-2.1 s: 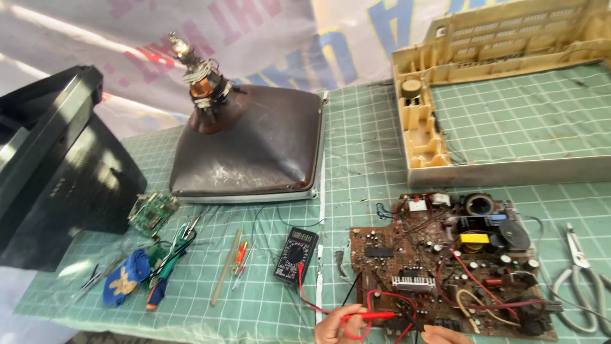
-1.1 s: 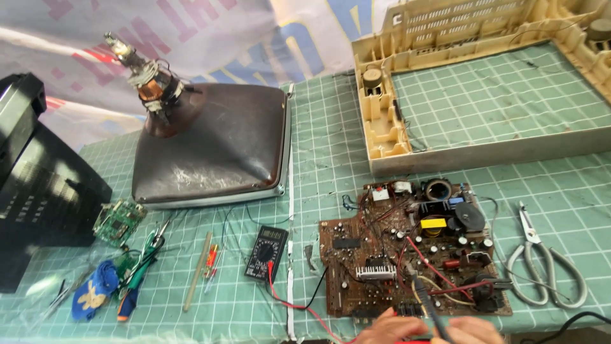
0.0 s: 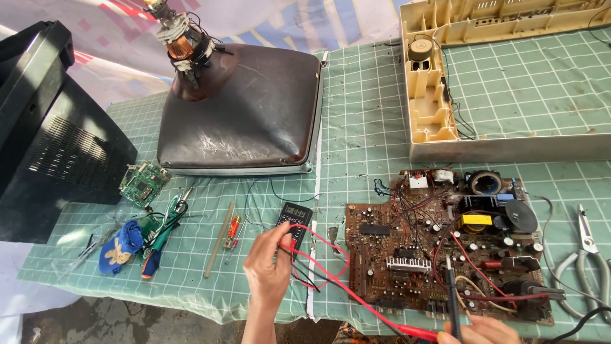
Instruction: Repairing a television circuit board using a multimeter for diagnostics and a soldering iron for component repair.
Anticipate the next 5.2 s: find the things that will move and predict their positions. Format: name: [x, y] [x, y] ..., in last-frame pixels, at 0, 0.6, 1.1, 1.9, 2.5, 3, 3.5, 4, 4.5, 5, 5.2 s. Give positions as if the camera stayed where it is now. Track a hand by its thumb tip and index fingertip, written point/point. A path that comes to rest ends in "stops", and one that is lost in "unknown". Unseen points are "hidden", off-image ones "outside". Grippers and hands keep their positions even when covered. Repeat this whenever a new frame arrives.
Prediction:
red multimeter probe: [422, 334] [383, 326] [387, 282] [395, 262] [382, 242] [336, 201] [345, 215] [350, 215] [354, 214] [360, 216] [361, 216]
black multimeter probe: [453, 301] [408, 294] [370, 221] [367, 220] [414, 236] [460, 191] [422, 201] [400, 209] [439, 186] [407, 205] [407, 205]
left hand: [287, 240]/[286, 223] [337, 321]/[330, 248] [371, 242]/[367, 215] [371, 223]/[369, 207] [378, 254]/[385, 220] [341, 221]/[340, 202] [339, 220]/[344, 212] [349, 223]/[352, 211] [352, 223]/[357, 211] [356, 225]/[360, 212] [357, 224]/[359, 212]
right hand: [443, 337]/[448, 329] [403, 335]/[399, 322] [377, 250]/[364, 228] [381, 238]/[373, 199] [384, 226]/[390, 206] [426, 196]/[433, 196] [411, 205]/[410, 204] [405, 213]/[397, 210] [450, 191]/[443, 182] [411, 209]/[408, 204] [412, 209]/[408, 204]

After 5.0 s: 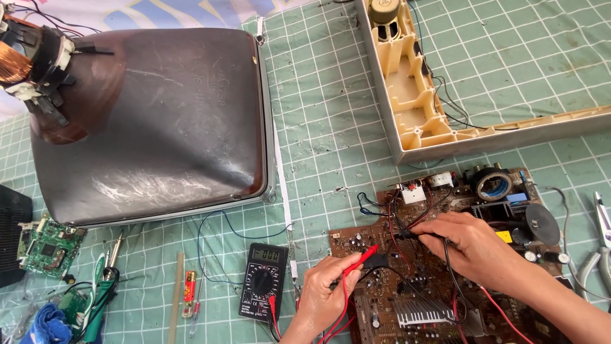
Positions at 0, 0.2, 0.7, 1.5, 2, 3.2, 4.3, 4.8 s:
red multimeter probe: [361, 261] [362, 260] [364, 259] [356, 256] [336, 251] [339, 248] [320, 254] [321, 267]
black multimeter probe: [417, 235] [417, 235] [418, 235] [416, 233] [437, 221] [387, 240] [387, 242] [376, 263]
left hand: [358, 275]/[360, 255] [359, 273]/[359, 255] [360, 273]/[361, 255] [353, 267]/[353, 250] [335, 261]/[333, 245] [337, 256]/[337, 243] [316, 254]/[316, 247] [320, 267]/[321, 263]
right hand: [425, 242]/[417, 233] [425, 242]/[418, 233] [424, 239]/[416, 230] [422, 239]/[416, 230] [433, 228]/[429, 216] [399, 255]/[384, 239] [401, 254]/[387, 240] [397, 281]/[375, 270]

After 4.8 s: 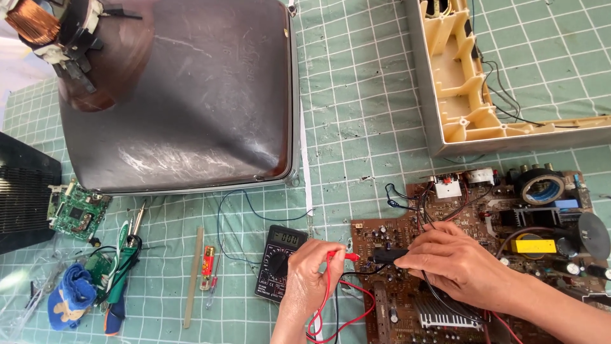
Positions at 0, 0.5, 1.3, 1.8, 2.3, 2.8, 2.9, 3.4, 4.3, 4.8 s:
red multimeter probe: [344, 255] [343, 256] [344, 255] [346, 253] [354, 270] [359, 280] [362, 280] [366, 276] [365, 274] [349, 260]
black multimeter probe: [401, 256] [399, 257] [399, 257] [405, 263] [408, 267] [403, 268] [403, 267] [403, 269] [403, 268] [418, 262]
left hand: [343, 256]/[343, 251] [342, 256]/[344, 252] [343, 255]/[343, 251] [343, 252]/[344, 248] [351, 264]/[351, 264] [357, 278]/[358, 278] [363, 278]/[362, 279] [366, 274]/[369, 273] [364, 273]/[366, 272] [344, 259]/[346, 255]
right hand: [422, 276]/[399, 263] [420, 277]/[397, 265] [422, 275]/[397, 264] [415, 271]/[405, 262] [418, 273]/[411, 265] [419, 278]/[406, 267] [419, 277]/[406, 268] [418, 276]/[405, 267] [417, 277]/[407, 267] [424, 269]/[418, 262]

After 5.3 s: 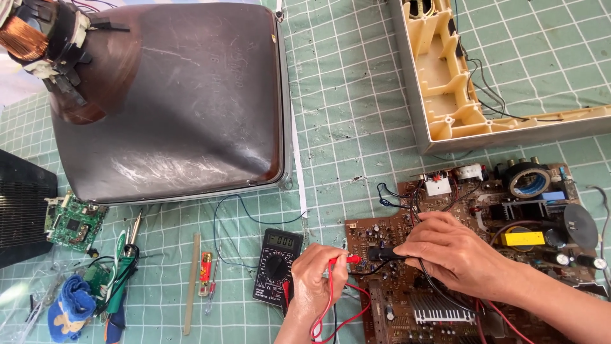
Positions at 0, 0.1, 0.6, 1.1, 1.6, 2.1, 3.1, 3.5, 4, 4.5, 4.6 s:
red multimeter probe: [347, 260] [346, 260] [347, 260] [347, 260] [349, 260] [349, 260] [346, 252] [356, 254] [359, 253] stops
left hand: [343, 258]/[345, 255] [345, 258]/[345, 256] [345, 257]/[346, 255] [346, 258]/[346, 256] [347, 259]/[346, 257] [349, 259]/[349, 255] [343, 256]/[341, 245] [356, 260]/[351, 248] [358, 260]/[355, 249] [357, 256]/[358, 249] [359, 256]/[361, 249]
right hand: [412, 263]/[398, 253] [412, 265]/[396, 253] [409, 271]/[392, 261] [412, 270]/[393, 258] [412, 269]/[393, 257] [411, 270]/[393, 257] [420, 252]/[411, 245] [412, 255]/[402, 246] stops

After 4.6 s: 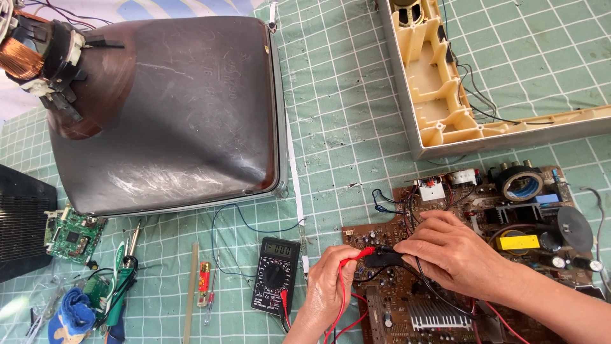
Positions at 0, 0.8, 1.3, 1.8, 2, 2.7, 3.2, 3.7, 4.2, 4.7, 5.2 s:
red multimeter probe: [360, 256] [361, 256] [369, 255] [369, 254] [369, 254] [372, 258] [371, 257] [356, 250] [349, 247] stops
black multimeter probe: [397, 250] [414, 242] [409, 242] [409, 243] [409, 243] [408, 244] [407, 245] [404, 233] [397, 236] stops
left hand: [356, 260]/[359, 253] [360, 262]/[358, 251] [367, 265]/[367, 251] [367, 263]/[366, 249] [367, 264]/[366, 250] [371, 266]/[368, 254] [370, 266]/[368, 252] [355, 260]/[351, 245] [347, 256]/[344, 243] stops
right hand: [409, 260]/[399, 249] [420, 243]/[415, 238] [417, 245]/[411, 240] [417, 245]/[411, 239] [416, 244]/[411, 239] [415, 247]/[412, 242] [414, 247]/[410, 242] [416, 245]/[403, 232] [412, 249]/[399, 235] stops

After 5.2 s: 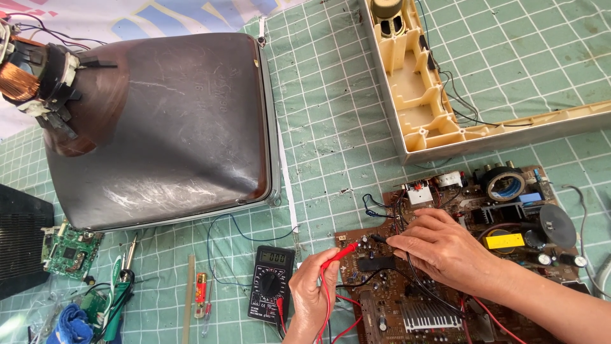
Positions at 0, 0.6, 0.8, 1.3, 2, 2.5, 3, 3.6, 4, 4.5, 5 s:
red multimeter probe: [340, 255] [368, 265] [368, 265] [370, 263] [370, 264] [370, 264] [370, 264] [370, 265] [363, 264] [341, 274] [345, 276]
black multimeter probe: [389, 242] [403, 247] [404, 249] [403, 249] [403, 250] [403, 250] [402, 249] [402, 250] [402, 249] [390, 268] [388, 270]
left hand: [339, 263]/[335, 250] [367, 277]/[364, 262] [367, 276]/[365, 261] [369, 276]/[366, 261] [368, 277]/[365, 260] [368, 276]/[365, 260] [368, 277]/[366, 261] [370, 277]/[365, 261] [360, 272]/[357, 257] [338, 272]/[338, 261] [342, 273]/[344, 263]
right hand: [404, 255]/[391, 241] [409, 248]/[406, 245] [408, 251]/[406, 246] [407, 250]/[406, 246] [407, 251]/[406, 246] [407, 251]/[405, 246] [408, 251]/[405, 246] [408, 251]/[405, 246] [408, 251]/[405, 246] [401, 274]/[391, 264] [397, 278]/[389, 267]

